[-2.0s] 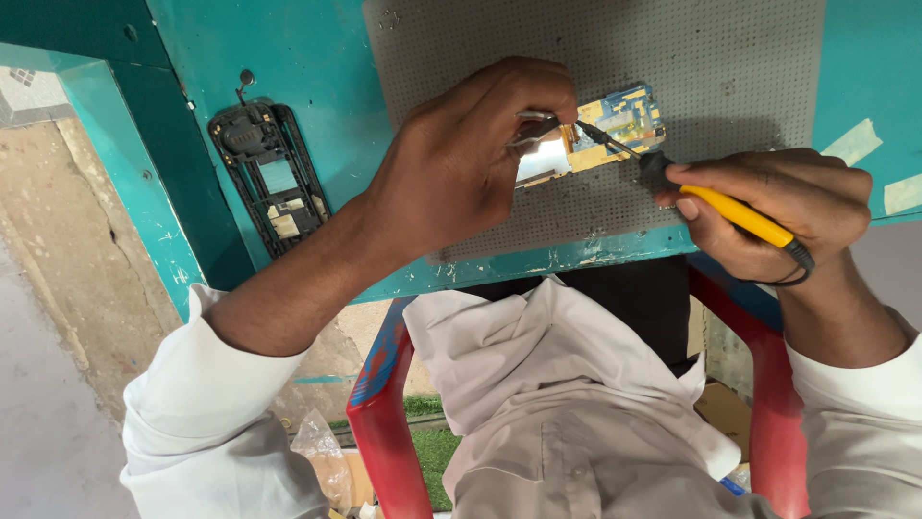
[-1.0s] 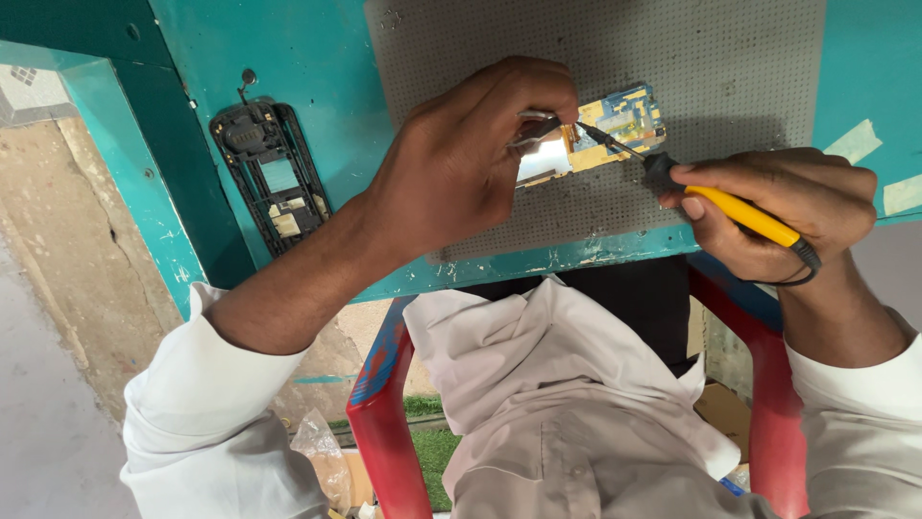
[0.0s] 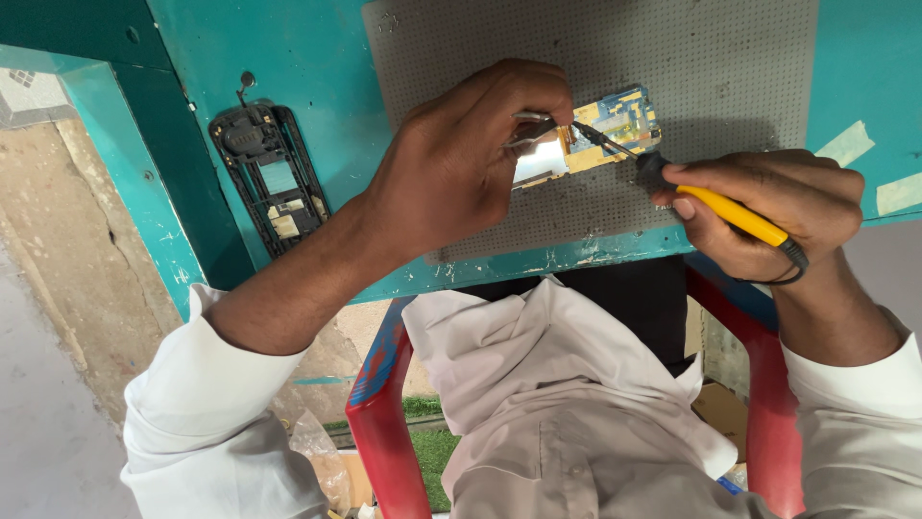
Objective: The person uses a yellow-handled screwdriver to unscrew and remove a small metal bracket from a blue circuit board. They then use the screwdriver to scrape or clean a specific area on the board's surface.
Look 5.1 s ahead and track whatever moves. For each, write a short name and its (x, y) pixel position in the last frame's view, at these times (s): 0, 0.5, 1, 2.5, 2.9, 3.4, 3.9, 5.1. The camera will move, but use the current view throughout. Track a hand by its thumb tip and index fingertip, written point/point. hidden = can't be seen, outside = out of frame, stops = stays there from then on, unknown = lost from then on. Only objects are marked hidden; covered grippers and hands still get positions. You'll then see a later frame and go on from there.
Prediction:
metal tweezers: (534, 125) (534, 125) (535, 123) (522, 113) (509, 95) (508, 92) stops
left hand: (508, 134)/(549, 117) (508, 134)/(549, 117) (511, 134)/(549, 117) (510, 124)/(529, 109) (526, 117)/(524, 90) (529, 115)/(522, 88) stops

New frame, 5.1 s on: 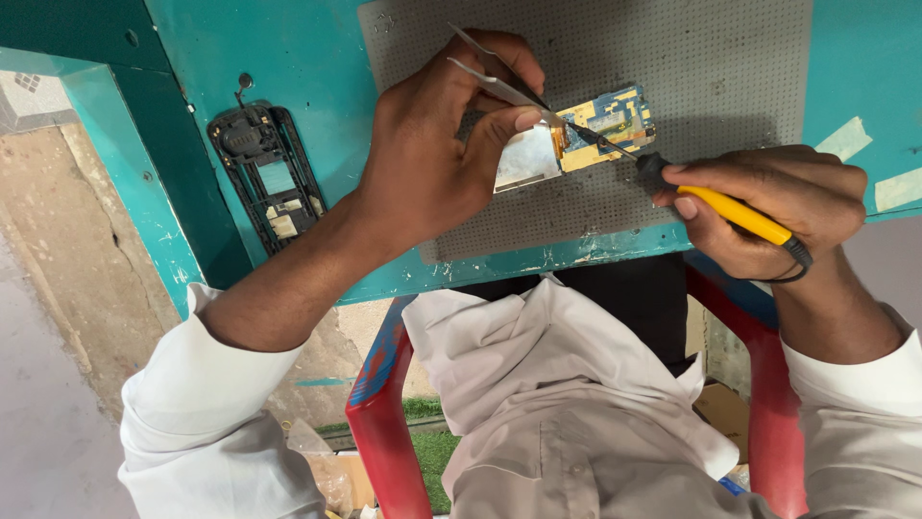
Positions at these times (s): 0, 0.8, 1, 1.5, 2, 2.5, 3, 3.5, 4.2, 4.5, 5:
metal tweezers: (506, 82) (507, 78) (504, 76) (501, 74) (501, 73) (498, 80) (486, 34) (510, 45) stops
left hand: (533, 111)/(517, 87) (533, 106)/(518, 82) (533, 106)/(518, 81) (531, 104)/(516, 81) (529, 103)/(518, 79) (530, 109)/(514, 85) (487, 44)/(469, 19) (525, 190)/(495, 125) (530, 197)/(504, 139) stops

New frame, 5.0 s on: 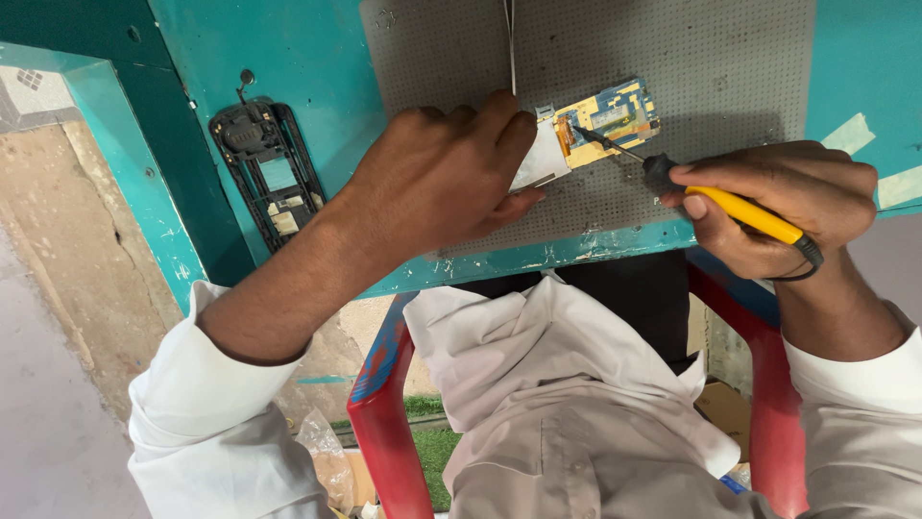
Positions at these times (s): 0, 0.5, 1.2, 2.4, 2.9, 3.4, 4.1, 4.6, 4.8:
left hand: (532, 199)/(505, 138) (533, 197)/(504, 136) (535, 198)/(506, 136) (532, 197)/(506, 133) (544, 187)/(522, 124) (563, 195)/(532, 138) (575, 198)/(564, 116) (575, 203)/(572, 100) (576, 204)/(568, 104)

